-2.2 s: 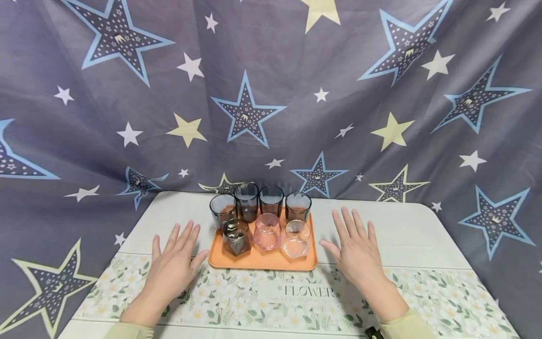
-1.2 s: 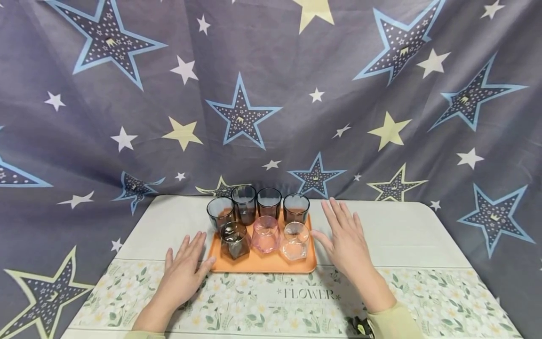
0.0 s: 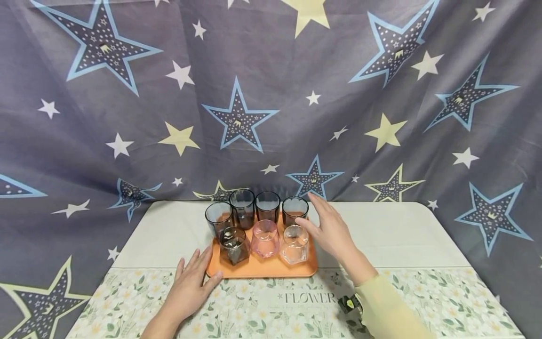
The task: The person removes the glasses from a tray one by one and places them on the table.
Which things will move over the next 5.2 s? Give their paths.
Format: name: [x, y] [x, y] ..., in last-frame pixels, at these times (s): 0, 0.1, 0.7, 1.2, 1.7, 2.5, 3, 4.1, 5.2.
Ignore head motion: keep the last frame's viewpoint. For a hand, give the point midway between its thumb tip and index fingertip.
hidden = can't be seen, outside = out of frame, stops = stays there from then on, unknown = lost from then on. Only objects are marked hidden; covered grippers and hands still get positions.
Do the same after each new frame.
blue-gray glass tumbler: [294, 211] [294, 211] [294, 211] [294, 212] [294, 211] [302, 205] [314, 202] [323, 207] [321, 209]
right hand: [298, 205] [297, 204] [290, 204] [289, 205] [289, 206] [298, 196] [310, 193] [318, 198] [317, 200]

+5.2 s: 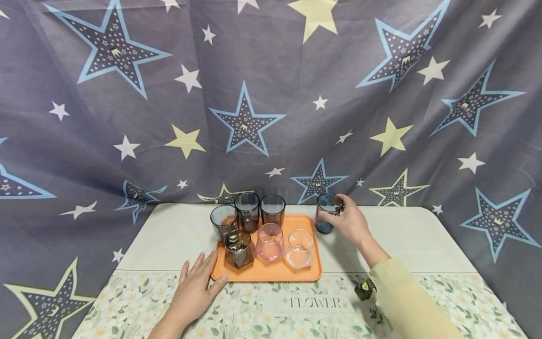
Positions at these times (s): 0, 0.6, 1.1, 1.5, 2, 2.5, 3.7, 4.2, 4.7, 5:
right hand: [323, 203] [322, 204] [323, 197] [313, 190] [288, 190] [273, 195] [264, 203] stops

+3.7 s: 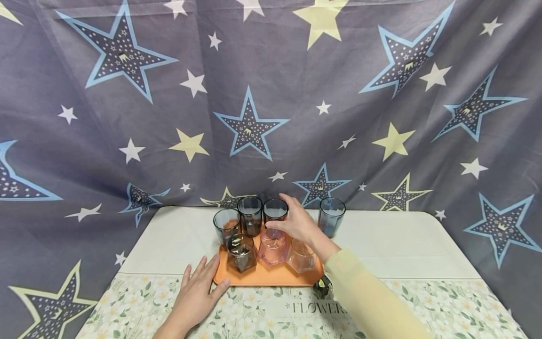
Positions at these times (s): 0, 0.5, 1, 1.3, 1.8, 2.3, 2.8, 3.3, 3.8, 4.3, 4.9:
blue-gray glass tumbler: [275, 214] [275, 214] [275, 214] [275, 214] [277, 214] [281, 210] [290, 204] [307, 203] [326, 208] [347, 214] [361, 219]
right hand: [267, 207] [268, 208] [269, 208] [269, 208] [270, 208] [275, 203] [284, 196] [301, 193] [320, 197] [341, 203] [355, 208]

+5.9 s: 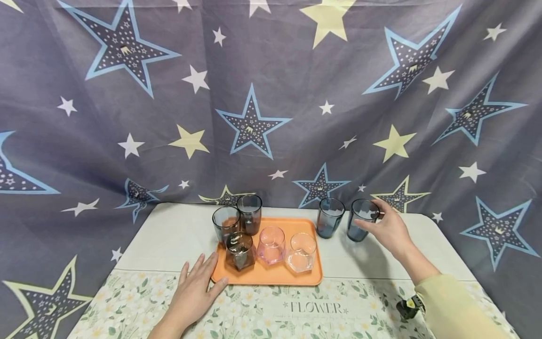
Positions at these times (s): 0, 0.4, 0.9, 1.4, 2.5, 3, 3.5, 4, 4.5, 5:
right hand: [356, 209] [354, 210] [353, 211] [350, 210] [356, 199] [315, 188] [264, 196] [251, 201] [246, 203] [245, 206]

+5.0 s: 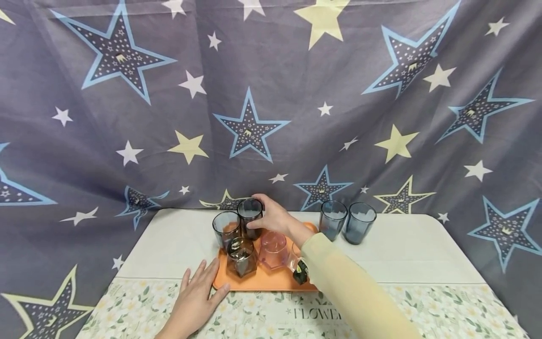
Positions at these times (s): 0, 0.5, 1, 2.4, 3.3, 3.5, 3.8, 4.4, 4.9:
blue-gray glass tumbler: [251, 218] [254, 218] [259, 206] [321, 207] [372, 219] [383, 221] [397, 223] [399, 224] [394, 222]
right hand: [245, 210] [247, 211] [253, 198] [314, 198] [365, 207] [376, 209] [392, 210] stops

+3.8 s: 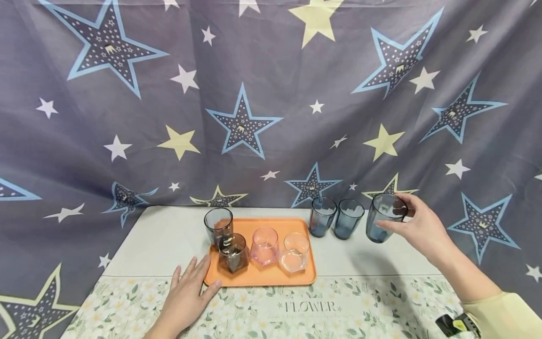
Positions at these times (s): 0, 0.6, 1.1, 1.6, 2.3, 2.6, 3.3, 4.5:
blue-gray glass tumbler: [384, 218] [386, 219] [381, 218] [377, 220] stops
right hand: [379, 206] [381, 209] [379, 209] [375, 212] [373, 211] [372, 210] [374, 204] [274, 195]

